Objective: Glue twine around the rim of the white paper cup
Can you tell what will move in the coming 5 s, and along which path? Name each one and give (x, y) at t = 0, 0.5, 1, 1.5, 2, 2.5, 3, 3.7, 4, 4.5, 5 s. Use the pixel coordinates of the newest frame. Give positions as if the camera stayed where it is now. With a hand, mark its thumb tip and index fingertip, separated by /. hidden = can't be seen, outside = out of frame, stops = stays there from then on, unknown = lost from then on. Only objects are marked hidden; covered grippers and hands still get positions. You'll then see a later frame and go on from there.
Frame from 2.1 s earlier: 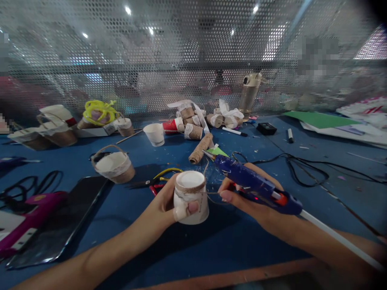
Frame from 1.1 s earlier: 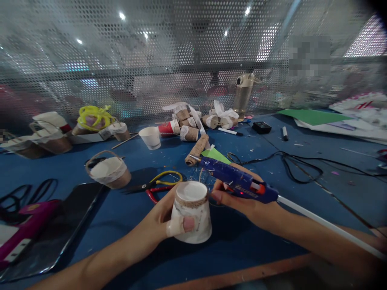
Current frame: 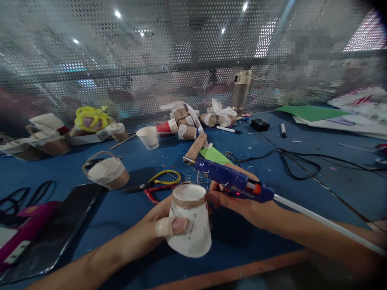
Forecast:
white printed paper cup with twine band: (190, 219) (187, 216) (188, 211) (188, 211) (172, 204) (173, 200) (173, 197) (174, 199) (173, 200) (174, 201) (171, 204)
blue hot glue gun: (233, 180) (231, 180) (231, 181) (233, 184) (250, 200) (250, 206) (250, 210) (248, 213) (249, 209) (249, 210) (245, 196)
left hand: (185, 225)/(204, 204) (187, 215)/(201, 192) (192, 214)/(203, 190) (190, 211)/(203, 188) (168, 200)/(189, 190) (170, 203)/(177, 176) (174, 201)/(176, 177) (179, 205)/(181, 180) (172, 205)/(181, 180) (175, 207)/(184, 184) (171, 206)/(190, 189)
right hand: (209, 200)/(218, 192) (209, 201)/(215, 191) (208, 198)/(217, 191) (211, 201)/(216, 192) (228, 205)/(244, 205) (229, 204)/(245, 204) (233, 201)/(245, 205) (231, 203)/(245, 205) (233, 206)/(246, 205) (232, 209)/(246, 206) (232, 201)/(247, 201)

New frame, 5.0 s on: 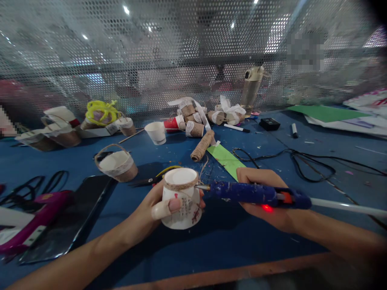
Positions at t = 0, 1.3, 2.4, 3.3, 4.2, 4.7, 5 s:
white printed paper cup with twine band: (181, 198) (194, 195) (199, 204) (199, 208) (194, 200) (188, 212) (186, 213)
blue hot glue gun: (257, 195) (254, 178) (249, 177) (249, 176) (249, 176) (243, 175) (247, 175)
left hand: (182, 201)/(200, 185) (202, 200)/(201, 179) (204, 211)/(206, 188) (199, 213)/(210, 193) (188, 196)/(204, 183) (180, 219)/(208, 199) (174, 212)/(207, 200)
right hand: (242, 199)/(259, 200) (222, 192)/(231, 191) (221, 196)/(228, 186) (221, 193)/(229, 186) (224, 192)/(228, 181) (225, 190)/(225, 183) (224, 188)/(230, 181)

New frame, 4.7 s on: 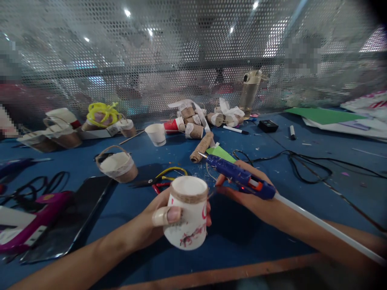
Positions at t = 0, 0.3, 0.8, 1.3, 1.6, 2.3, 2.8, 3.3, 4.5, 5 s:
white printed paper cup with twine band: (187, 212) (185, 213) (179, 196) (178, 193) (180, 195) (181, 193) stops
blue hot glue gun: (241, 176) (244, 176) (267, 185) (261, 185) (259, 194) (257, 206) (257, 212) (256, 208) (255, 208) (254, 203)
left hand: (179, 218)/(206, 199) (173, 212)/(206, 200) (168, 191)/(194, 183) (173, 191)/(194, 181) (177, 200)/(194, 180) (184, 199)/(184, 172) (192, 199)/(187, 173) (188, 199)/(186, 175) (186, 201)/(186, 173) (186, 201)/(189, 176)
right hand: (223, 190)/(223, 183) (223, 188)/(228, 182) (236, 204)/(242, 194) (233, 192)/(240, 193) (235, 199)/(250, 202) (237, 207)/(254, 204) (242, 210)/(254, 205) (239, 206)/(255, 204) (239, 207)/(255, 205) (237, 205)/(255, 204)

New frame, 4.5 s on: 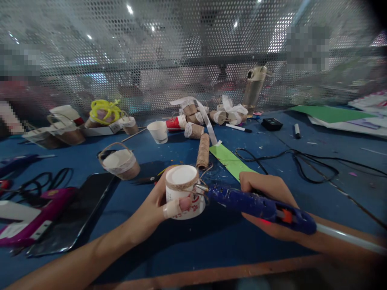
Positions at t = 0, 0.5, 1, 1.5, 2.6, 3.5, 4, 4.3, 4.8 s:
white printed paper cup with twine band: (184, 192) (184, 190) (182, 190) (185, 193) (183, 193) (192, 190) stops
blue hot glue gun: (259, 207) (257, 202) (255, 198) (257, 204) (254, 195) (245, 196) (256, 192) (255, 195) (267, 199)
left hand: (188, 199)/(188, 170) (188, 199)/(191, 174) (185, 199)/(191, 173) (186, 199)/(192, 174) (182, 200)/(194, 176) (202, 201)/(195, 176) (204, 196)/(196, 173) stops
right hand: (242, 206)/(258, 204) (240, 204)/(259, 203) (240, 198)/(258, 200) (240, 205)/(258, 205) (242, 197)/(259, 200) (218, 219)/(223, 192) (226, 202)/(231, 191) (226, 205)/(231, 190) (230, 197)/(238, 187)

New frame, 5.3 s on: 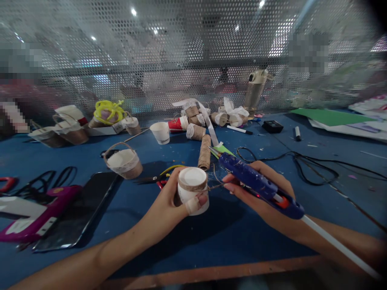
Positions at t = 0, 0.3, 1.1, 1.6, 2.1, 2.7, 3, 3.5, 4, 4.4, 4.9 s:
white printed paper cup with twine band: (193, 191) (193, 190) (195, 195) (198, 201) (199, 205) (201, 211) (201, 214) (199, 208) (198, 203) (199, 202) (193, 198)
blue hot glue gun: (259, 184) (270, 187) (254, 174) (255, 176) (252, 176) (250, 180) (250, 182) (253, 182) (255, 185) (254, 194) (266, 208)
left hand: (206, 196)/(198, 176) (205, 195)/(197, 174) (207, 200)/(200, 178) (206, 207)/(205, 186) (207, 212)/(209, 193) (206, 221)/(214, 198) (204, 227)/(213, 200) (196, 212)/(213, 196) (197, 208)/(210, 187) (201, 208)/(209, 183) (194, 207)/(206, 183)
right hand: (231, 190)/(236, 180) (233, 193)/(241, 184) (226, 185)/(233, 181) (226, 186)/(234, 182) (224, 190)/(231, 185) (224, 195)/(230, 188) (224, 196)/(231, 190) (225, 195)/(233, 190) (226, 200)/(232, 191) (226, 207)/(232, 194) (238, 216)/(253, 210)

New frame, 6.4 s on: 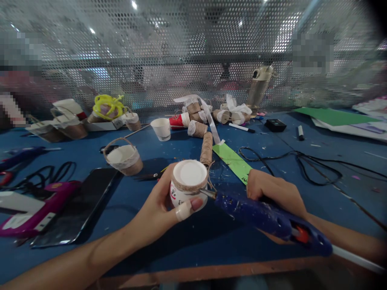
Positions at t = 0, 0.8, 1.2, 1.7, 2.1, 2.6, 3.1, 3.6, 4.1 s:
white printed paper cup with twine band: (189, 186) (187, 185) (187, 185) (188, 186) (187, 188) (186, 190) (189, 193) (201, 197) (202, 196)
blue hot glue gun: (269, 220) (268, 216) (269, 216) (269, 220) (273, 217) (272, 209) (271, 195) (263, 189) (267, 182)
left hand: (200, 200)/(194, 169) (203, 196)/(194, 169) (201, 196)/(194, 168) (202, 197)/(193, 169) (194, 200)/(192, 167) (189, 202)/(196, 173) (190, 203)/(201, 178) (205, 205)/(213, 180) (212, 204)/(213, 180)
right hand: (244, 209)/(260, 210) (247, 206)/(263, 207) (246, 202)/(263, 206) (248, 197)/(265, 209) (249, 202)/(268, 207) (251, 204)/(268, 205) (249, 192)/(267, 198) (229, 205)/(237, 187) (230, 195)/(236, 190)

